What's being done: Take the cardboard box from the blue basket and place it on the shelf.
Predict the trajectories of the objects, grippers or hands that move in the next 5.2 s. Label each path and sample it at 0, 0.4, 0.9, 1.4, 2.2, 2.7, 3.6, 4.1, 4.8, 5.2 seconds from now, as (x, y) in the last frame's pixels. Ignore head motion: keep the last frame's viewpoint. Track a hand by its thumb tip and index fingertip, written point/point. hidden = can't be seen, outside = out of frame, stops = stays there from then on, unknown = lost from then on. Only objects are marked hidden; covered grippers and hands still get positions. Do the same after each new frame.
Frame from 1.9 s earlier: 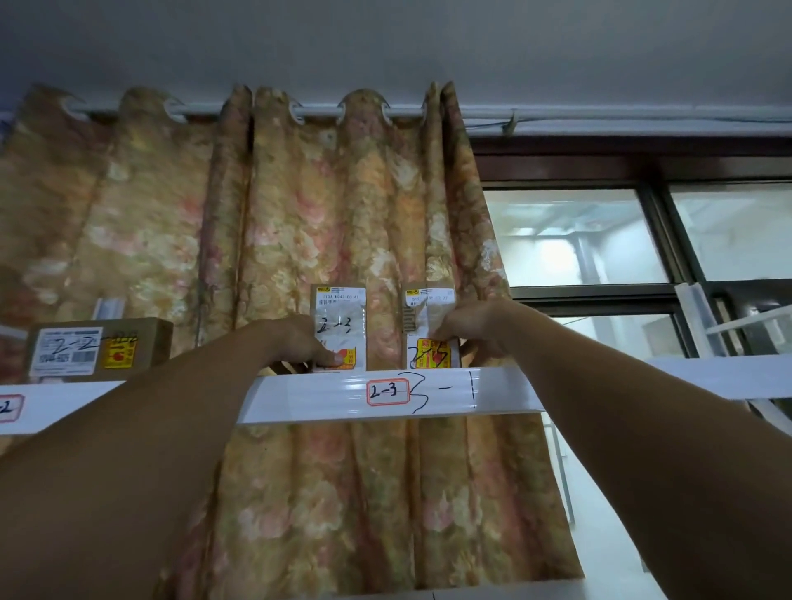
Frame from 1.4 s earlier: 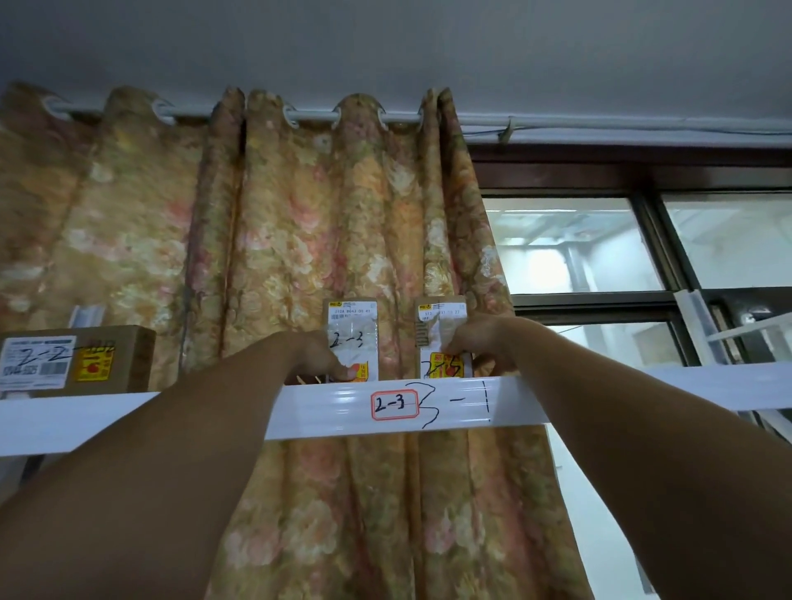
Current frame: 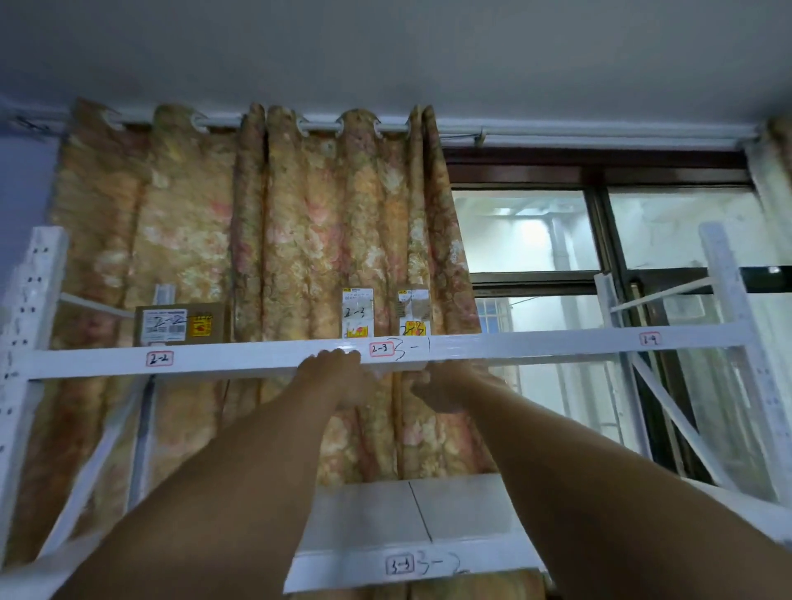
left hand: (374, 368)/(353, 363) (378, 464)/(347, 440) outside/(376, 562) outside unknown
right hand: (411, 380)/(430, 367) (415, 475)/(445, 444) outside/(521, 527) outside unknown

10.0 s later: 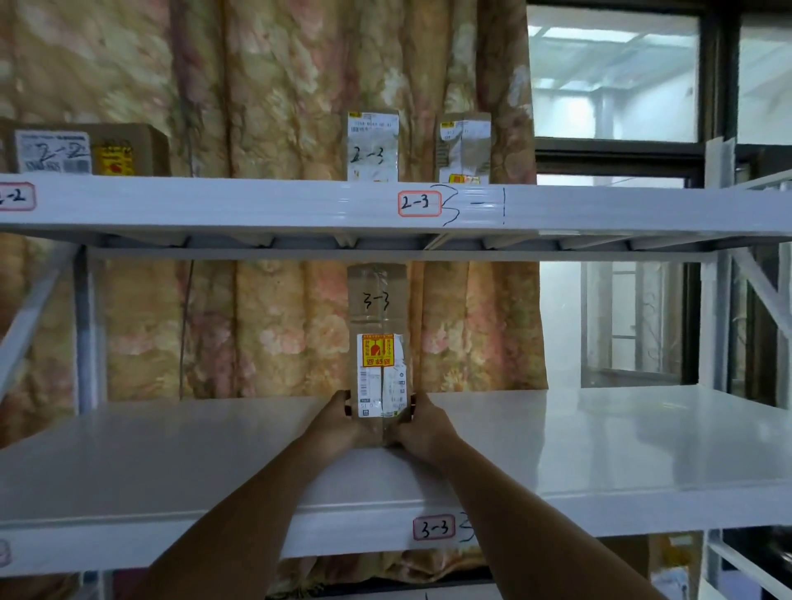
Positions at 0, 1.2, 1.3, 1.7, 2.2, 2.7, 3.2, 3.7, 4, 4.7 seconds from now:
left hand: (388, 437)/(366, 404) outside outside unknown
right hand: (384, 435)/(403, 406) outside outside unknown

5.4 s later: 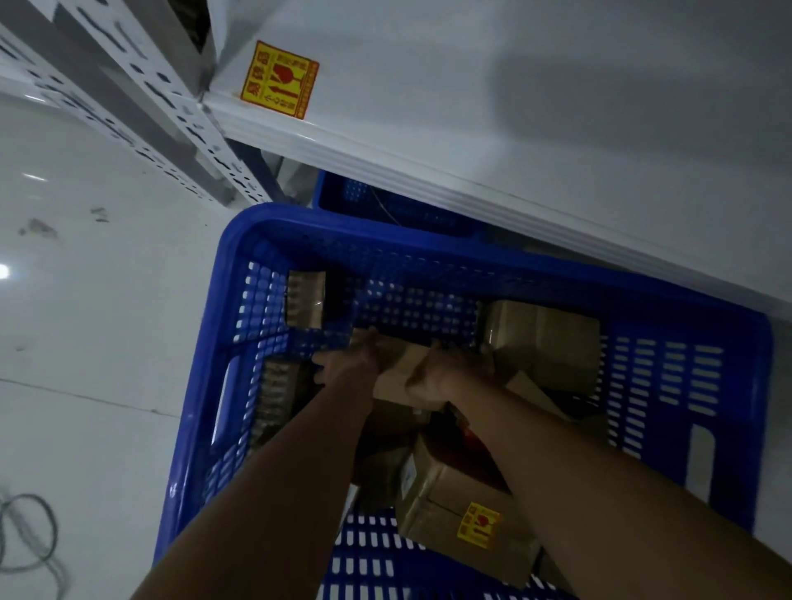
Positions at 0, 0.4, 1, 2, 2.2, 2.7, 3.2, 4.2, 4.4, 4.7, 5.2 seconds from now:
plain cardboard box marked 3-2: (398, 369) (405, 371) (526, 454) hidden hidden hidden hidden hidden hidden hidden hidden
left hand: (369, 333)/(319, 359) (374, 312)/(319, 343) (426, 438)/(383, 429) unknown
right hand: (409, 382)/(437, 349) (437, 331)/(448, 344) (650, 432)/(581, 423) unknown

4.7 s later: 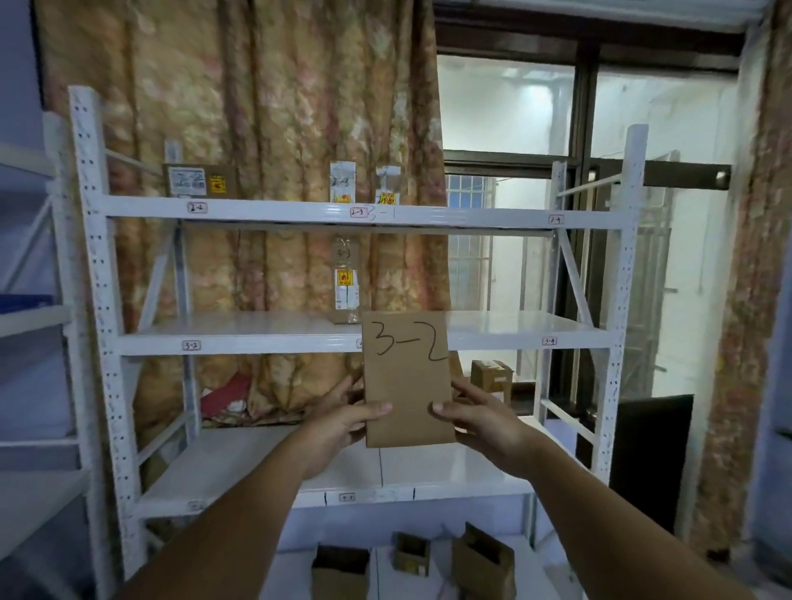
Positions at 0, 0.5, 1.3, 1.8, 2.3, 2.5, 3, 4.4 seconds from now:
plain cardboard box marked 3-2: (408, 377) (249, 379) (178, 308) (204, 291) (193, 284) (193, 284) (193, 282) (186, 294)
left hand: (398, 415)/(385, 374) (260, 410)/(257, 377) (193, 334)/(177, 308) (201, 315)/(194, 302) (204, 311)/(197, 297) (201, 306)/(201, 299) (206, 313)/(204, 307) (285, 338)/(278, 330)
right hand: (429, 412)/(431, 380) (300, 404)/(302, 376) (221, 331)/(227, 312) (227, 318)/(229, 304) (199, 312)/(220, 296) (199, 312)/(224, 293) (209, 315)/(237, 304) (305, 335)/(332, 325)

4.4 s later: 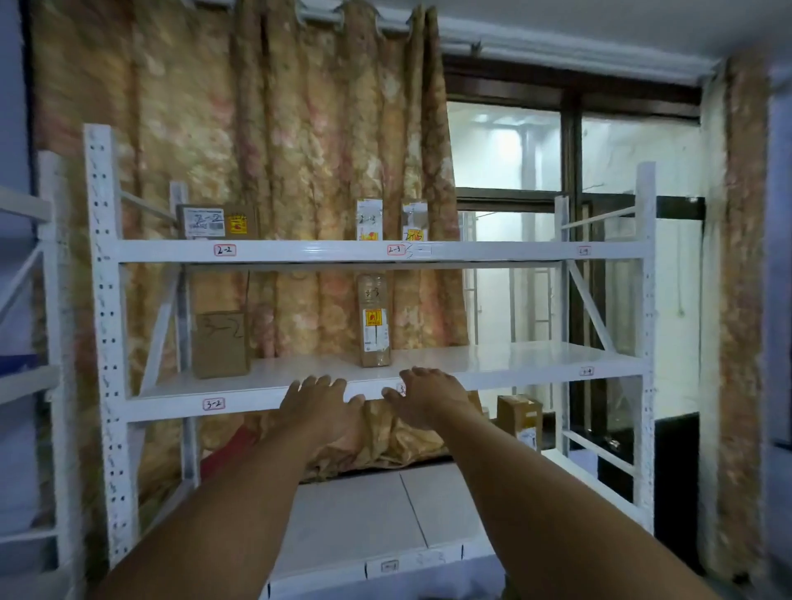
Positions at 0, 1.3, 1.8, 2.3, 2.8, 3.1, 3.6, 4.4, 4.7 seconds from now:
left hand: (359, 392)/(342, 382) (283, 516)/(253, 494) unknown
right hand: (385, 387)/(404, 373) (391, 491)/(401, 441) outside unknown

